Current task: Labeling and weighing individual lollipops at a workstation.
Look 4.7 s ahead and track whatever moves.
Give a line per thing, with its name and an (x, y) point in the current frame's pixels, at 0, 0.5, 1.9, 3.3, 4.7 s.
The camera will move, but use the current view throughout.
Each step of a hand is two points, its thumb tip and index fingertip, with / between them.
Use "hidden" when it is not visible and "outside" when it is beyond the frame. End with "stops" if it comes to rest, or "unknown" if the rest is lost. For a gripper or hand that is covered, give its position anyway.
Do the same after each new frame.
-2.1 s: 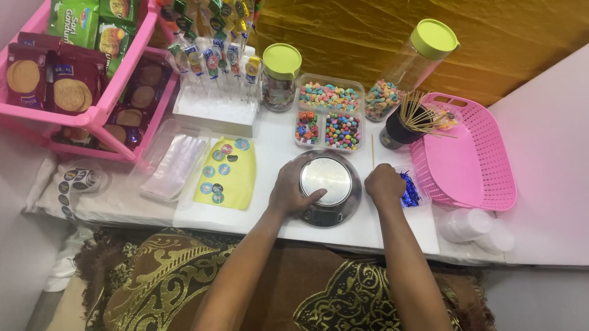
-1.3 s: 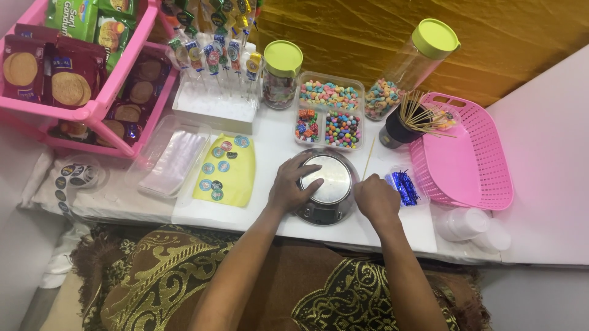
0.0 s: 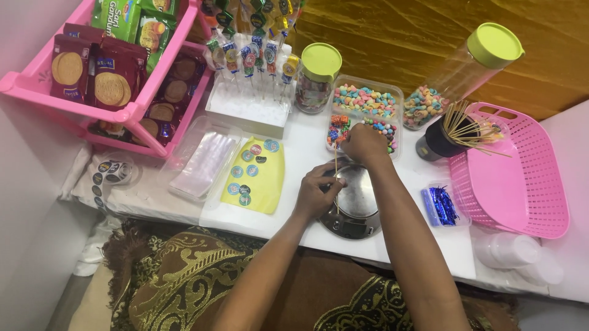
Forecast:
blue wrapped candy: hidden hidden (359, 176) (349, 139) hidden
right hand: (343, 146)/(346, 146) (339, 147)/(355, 140) (353, 178)/(360, 175) (345, 144)/(346, 139) (352, 140)/(353, 142)

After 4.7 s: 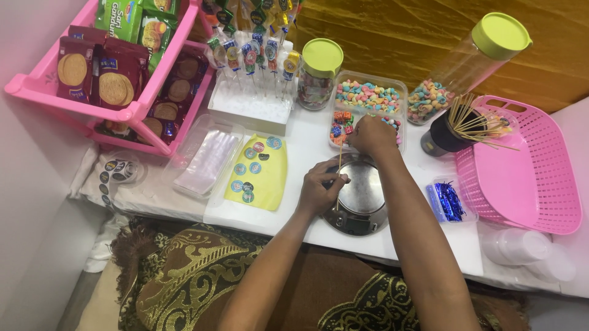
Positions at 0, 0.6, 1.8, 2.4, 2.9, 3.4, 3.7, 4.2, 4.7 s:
wooden skewer: (339, 175) (338, 176) (353, 180) stops
left hand: (345, 176)/(347, 182) (346, 177)/(347, 181) (355, 187)/(342, 196) stops
right hand: (354, 136)/(355, 137) (362, 126)/(353, 133) (381, 152)/(375, 143) (381, 151)/(377, 142) (379, 148)/(372, 140) (377, 149)/(371, 142) (376, 150)/(369, 144) (372, 151)/(367, 144) (370, 153)/(365, 146)

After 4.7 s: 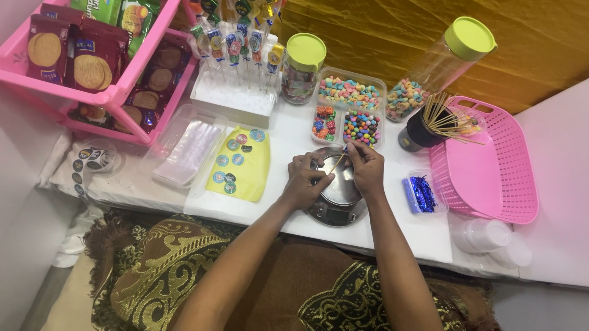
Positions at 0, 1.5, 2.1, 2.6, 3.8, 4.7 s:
blue wrapped candy: (345, 150) (343, 150) (343, 150) (341, 150) (330, 159) (334, 156)
right hand: (350, 146)/(346, 139) (347, 148)/(346, 142) (347, 148)/(347, 143) (345, 149)/(344, 140) (333, 154)/(332, 149) (357, 151)/(366, 133)

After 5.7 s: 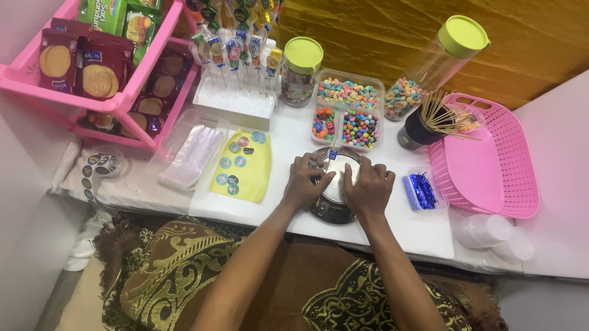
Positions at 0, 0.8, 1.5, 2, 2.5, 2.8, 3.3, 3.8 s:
red wrapped candy: hidden hidden (343, 119) (354, 147) (354, 143) (350, 141) stops
right hand: (345, 167)/(359, 161) (335, 128)/(336, 120) (341, 122)/(346, 122) (354, 147)/(354, 141) (358, 139)/(356, 136) (354, 141)/(353, 136) stops

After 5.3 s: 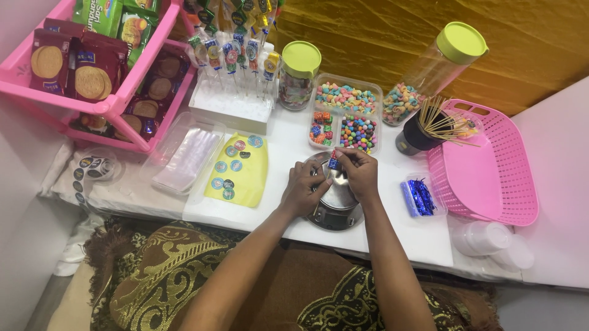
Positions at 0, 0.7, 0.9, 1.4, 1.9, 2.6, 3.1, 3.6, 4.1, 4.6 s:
wooden skewer: (328, 177) (327, 178) (327, 179) (317, 193) stops
blue wrapped candy: (332, 165) (332, 166) (332, 168) (322, 175) (320, 174) hidden hidden hidden hidden hidden
red wrapped candy: (334, 155) (335, 158) (334, 159) (323, 168) stops
left hand: (333, 181)/(320, 190) (333, 181)/(319, 190) (335, 185)/(320, 190) (327, 172)/(324, 189) (325, 171)/(324, 188) stops
right hand: (335, 153)/(336, 148) (332, 155)/(333, 150) (333, 156)/(333, 152) (328, 165)/(327, 163) (323, 167)/(325, 162) (324, 169)/(326, 164) (328, 162)/(324, 162) (342, 153)/(329, 156) (333, 149)/(333, 140) (322, 133)/(320, 123)

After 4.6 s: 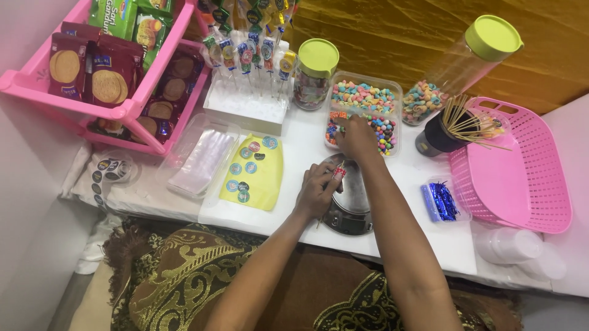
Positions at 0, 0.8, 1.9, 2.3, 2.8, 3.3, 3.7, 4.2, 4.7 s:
wooden skewer: (329, 197) (330, 198) (331, 197) (330, 197) (330, 196) (330, 197) (331, 197) (333, 199) (353, 213)
red wrapped candy: (340, 172) (340, 173) (342, 173) (342, 173) (340, 172) (340, 172) (340, 173) (338, 171) (349, 187)
blue wrapped candy: hidden (358, 146) (346, 159) (345, 162) (342, 163) (341, 164) (342, 165) (339, 163) (349, 178)
left hand: (341, 173)/(339, 192) (344, 174)/(339, 193) (345, 176)/(340, 193) (345, 176)/(339, 193) (343, 175)/(340, 193) (342, 174)/(338, 192) (340, 173)/(339, 192) (341, 174)/(338, 191) (345, 185)/(346, 172)
right hand: (338, 134)/(336, 123) (358, 148)/(355, 139) (349, 156)/(348, 151) (345, 159)/(346, 153) (343, 162)/(343, 155) (341, 163)/(342, 157) (339, 172)/(341, 157) (335, 190)/(339, 157) (348, 205)/(348, 175)

